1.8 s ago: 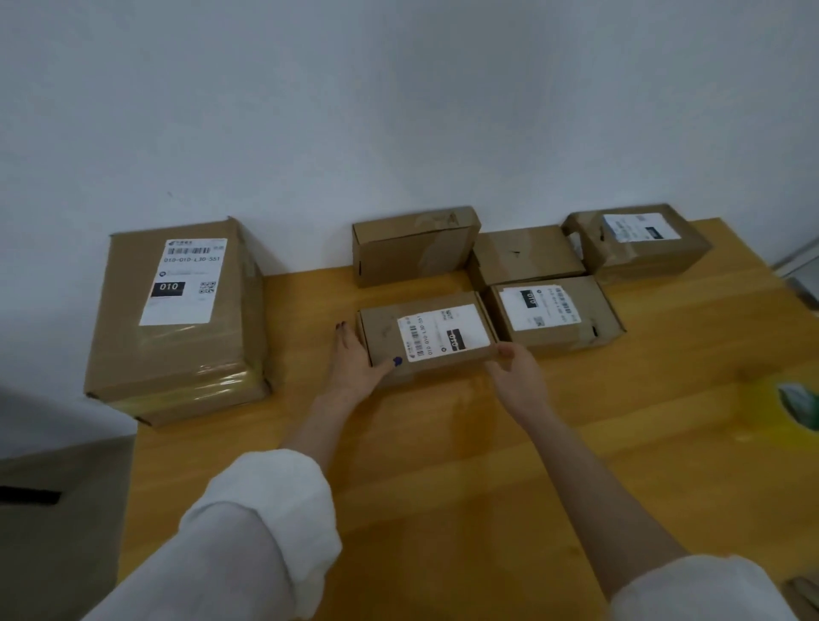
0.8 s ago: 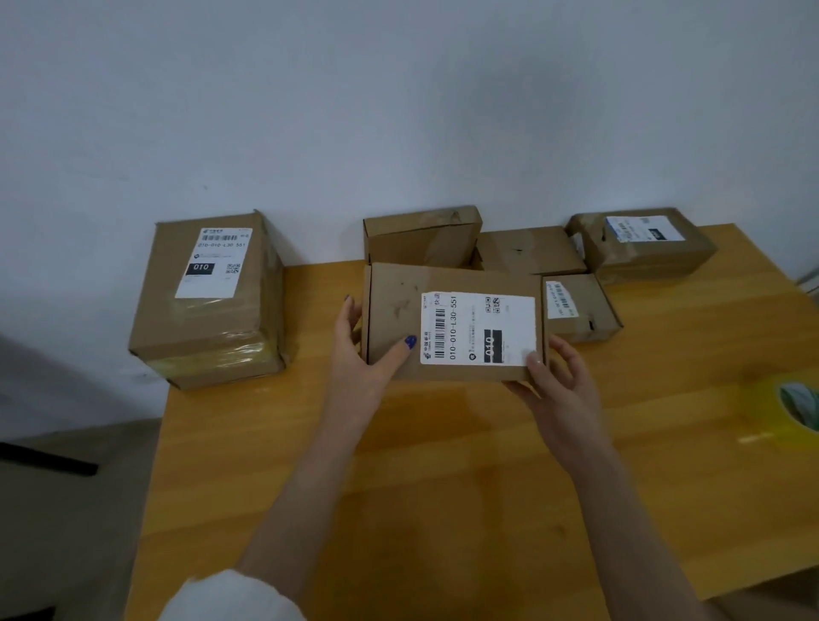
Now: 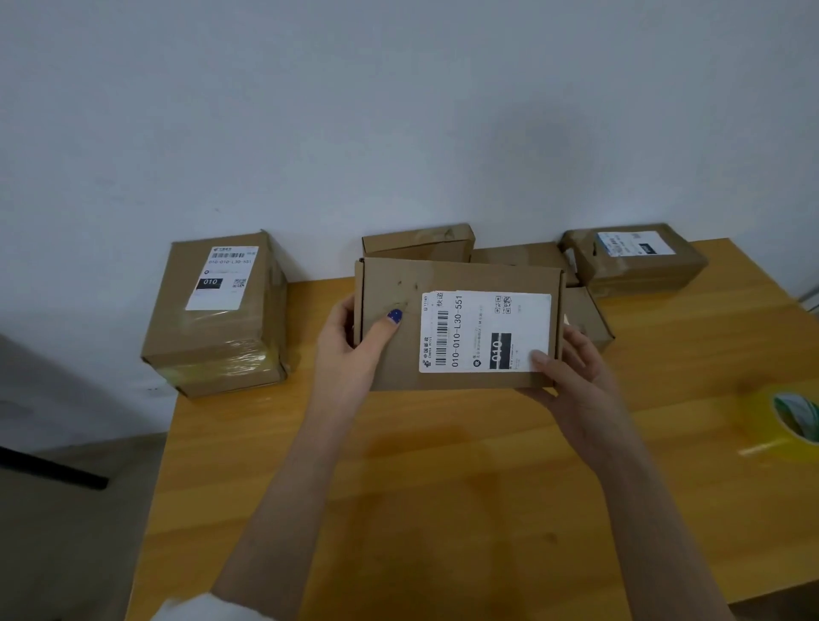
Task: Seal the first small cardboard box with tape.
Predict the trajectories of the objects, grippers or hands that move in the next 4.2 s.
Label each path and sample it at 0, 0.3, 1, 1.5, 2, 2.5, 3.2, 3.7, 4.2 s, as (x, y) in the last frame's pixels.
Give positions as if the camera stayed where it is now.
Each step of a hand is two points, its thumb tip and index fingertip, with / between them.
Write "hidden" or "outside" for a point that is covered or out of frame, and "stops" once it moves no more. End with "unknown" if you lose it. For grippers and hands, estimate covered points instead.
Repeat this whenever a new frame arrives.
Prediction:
small flat cardboard box with shipping label: (461, 324) (458, 360) (468, 380) (712, 413) (644, 457) (594, 468) (595, 466) (588, 458) (588, 458)
roll of yellowish clear packing tape: (784, 426) (784, 426) (784, 426) (784, 426) (784, 426) (784, 426) (784, 426) (778, 419) (749, 419)
left hand: (392, 313)/(378, 289) (421, 332)/(407, 287) (458, 372)/(425, 312) (671, 457)/(624, 395) (635, 448)/(595, 399) (590, 458)/(556, 421) (652, 431)/(630, 404) outside (800, 450)/(816, 434)
right hand: (536, 360)/(539, 323) (487, 328)/(526, 272) (494, 319)/(488, 323) (793, 424)/(763, 351) (683, 422)/(668, 424) (629, 474)/(627, 444) (737, 438)/(723, 427) outside outside

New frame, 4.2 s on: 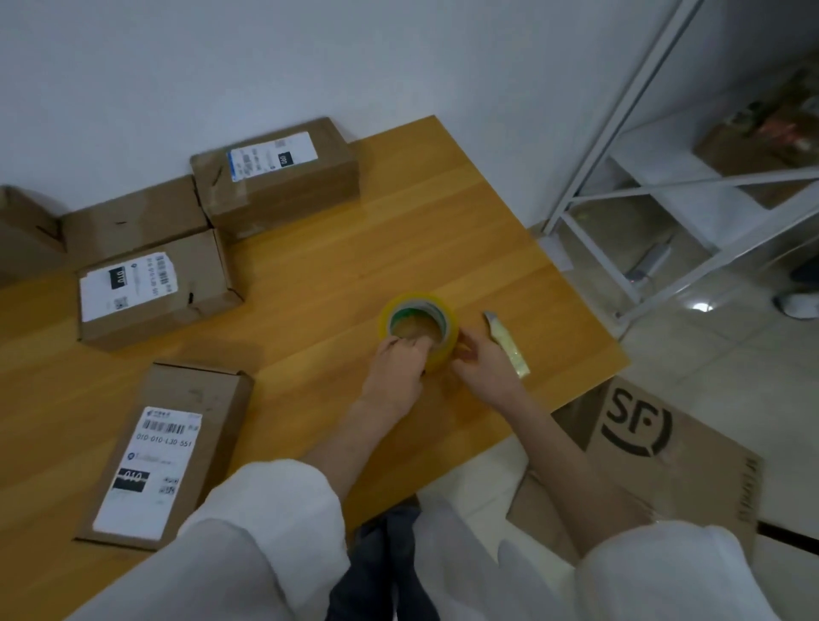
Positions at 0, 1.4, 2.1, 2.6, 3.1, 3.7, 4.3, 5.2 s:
small flat cardboard box with shipping label: (166, 455) (166, 455) (181, 451) (244, 480) stops
roll of yellowish clear packing tape: (418, 329) (296, 275) (168, 338) (159, 375) (129, 378) (76, 439) (49, 491) (77, 490)
left hand: (410, 364)/(432, 341) (272, 308)/(261, 275) (186, 457)/(165, 380) (233, 472)/(176, 418) (101, 433)/(47, 389) (15, 448)/(12, 440) outside/(1, 482) (58, 467)/(12, 504)
right hand: (450, 359)/(454, 325) (283, 227)/(269, 220) (39, 275)/(34, 257) (24, 309)/(34, 290) outside outside (99, 371)/(137, 366) (212, 411)/(226, 419)

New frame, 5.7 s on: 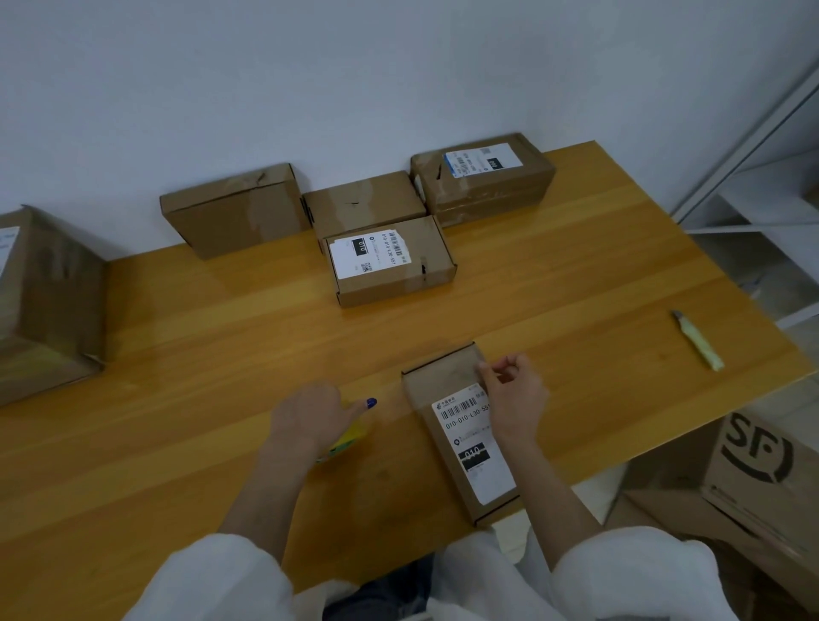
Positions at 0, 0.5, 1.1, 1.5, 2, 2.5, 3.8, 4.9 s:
right hand: (478, 363)/(491, 369) (478, 358)/(491, 367) (481, 347)/(497, 330) (482, 355)/(485, 358) (475, 352)/(478, 359) (478, 356)/(483, 361) (459, 352)/(485, 344) (465, 350)/(474, 351)

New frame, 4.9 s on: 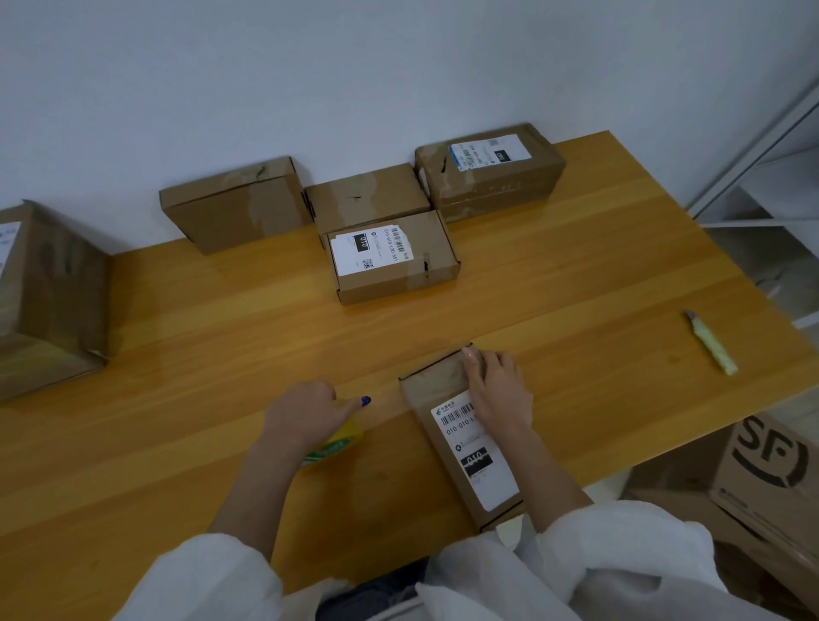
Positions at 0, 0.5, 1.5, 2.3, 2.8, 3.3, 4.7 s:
small flat cardboard box with shipping label: (471, 437) (472, 437) (466, 436) (462, 440) (459, 439) (453, 444) (488, 432)
roll of yellowish clear packing tape: (329, 430) (333, 444) (327, 446) (325, 446) (322, 444) (321, 444) (381, 422)
left hand: (359, 393)/(328, 413) (362, 404)/(326, 436) (358, 406)/(319, 441) (348, 399)/(316, 439) (343, 400)/(313, 439) (339, 404)/(316, 437) (402, 367)/(375, 406)
right hand: (467, 352)/(476, 352) (468, 357)/(477, 353) (442, 335)/(463, 327) (388, 340)/(411, 350) (383, 343)/(409, 357) (374, 359)/(404, 329) (454, 406)/(456, 337)

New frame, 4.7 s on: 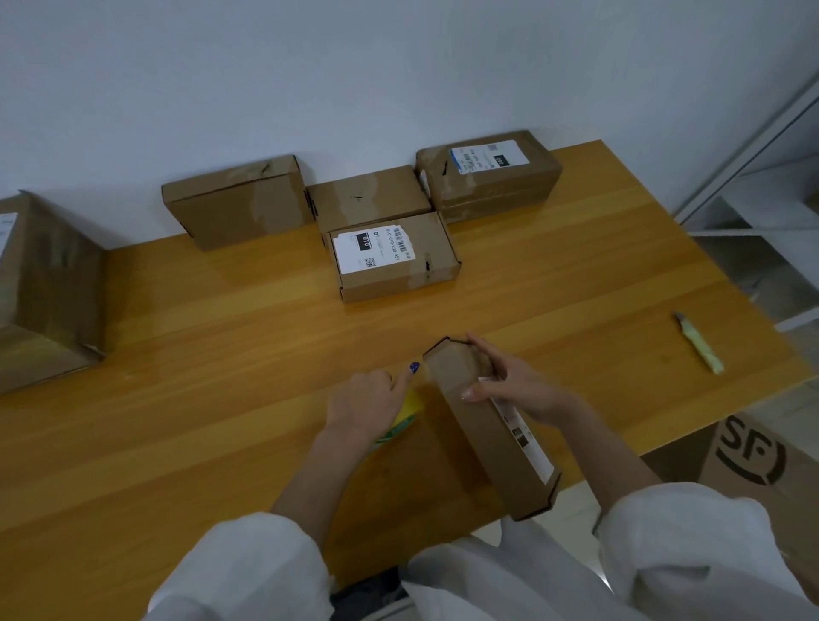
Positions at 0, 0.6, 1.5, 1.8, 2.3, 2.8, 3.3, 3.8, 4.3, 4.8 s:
small flat cardboard box with shipping label: (494, 425) (507, 420) (517, 436) (503, 443) (510, 442) (512, 423) (510, 406) (520, 402) (532, 392) (527, 393)
roll of yellowish clear packing tape: (388, 416) (411, 409) (401, 411) (395, 414) (399, 427) (370, 423) (363, 424) (376, 408) (399, 400) (402, 397)
left hand: (409, 362)/(382, 400) (449, 361)/(411, 395) (428, 376)/(399, 398) (412, 375)/(385, 400) (414, 403)/(398, 426) (402, 391)/(369, 375) (388, 371)/(361, 367) (406, 364)/(378, 363) (425, 358)/(400, 364) (430, 355)/(403, 359)
right hand: (461, 399)/(459, 334) (467, 360)/(466, 343) (446, 389)/(467, 360) (449, 433)/(480, 350) (466, 431)/(490, 342) (465, 419)/(496, 332) (478, 391)/(493, 324) (495, 378)/(491, 345) (527, 352)/(519, 314) (524, 364)/(505, 311)

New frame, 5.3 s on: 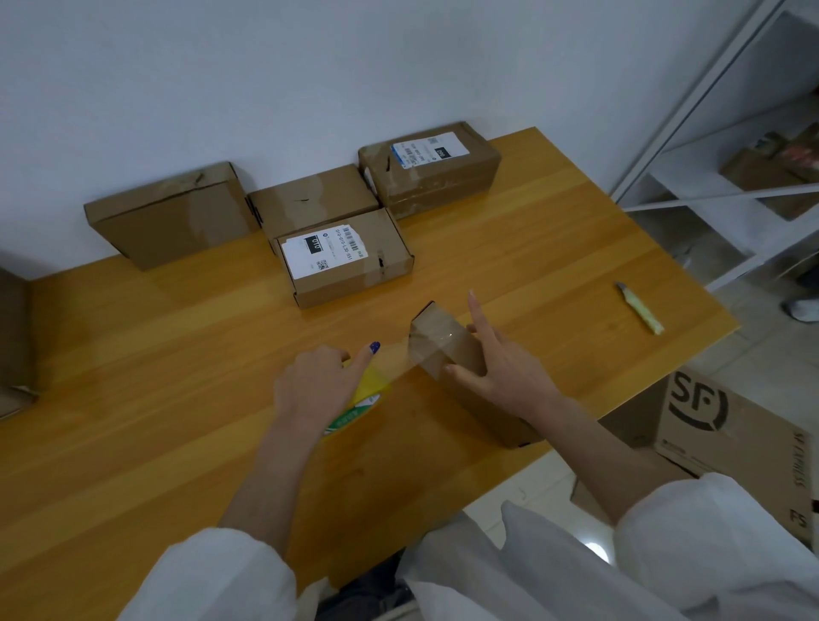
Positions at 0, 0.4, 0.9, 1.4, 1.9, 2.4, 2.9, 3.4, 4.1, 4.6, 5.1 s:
small flat cardboard box with shipping label: (476, 376) (473, 375) (476, 377) (477, 378) (476, 377) (475, 361) (479, 344) (483, 328) (484, 325) (466, 311) (466, 293)
roll of yellowish clear packing tape: (351, 398) (361, 391) (353, 402) (352, 409) (357, 407) (365, 403) (358, 407) (327, 436) (288, 455) (272, 428) (277, 404)
left hand: (368, 339)/(347, 386) (373, 332)/(356, 369) (369, 346)/(350, 382) (370, 355)/(345, 395) (371, 360)/(350, 401) (384, 369)/(370, 382) (386, 373)/(368, 393) (348, 385)/(308, 416) (327, 392)/(292, 412) (285, 365)/(270, 376) (284, 351)/(271, 364)
right hand: (445, 365)/(474, 289) (442, 362)/(449, 295) (441, 359)/(437, 302) (439, 354)/(416, 317) (437, 355)/(418, 312) (451, 345)/(449, 292) (463, 339)/(457, 278) (469, 321)/(464, 262) (466, 316)/(465, 257) (454, 292)/(455, 226) (461, 270)/(457, 199)

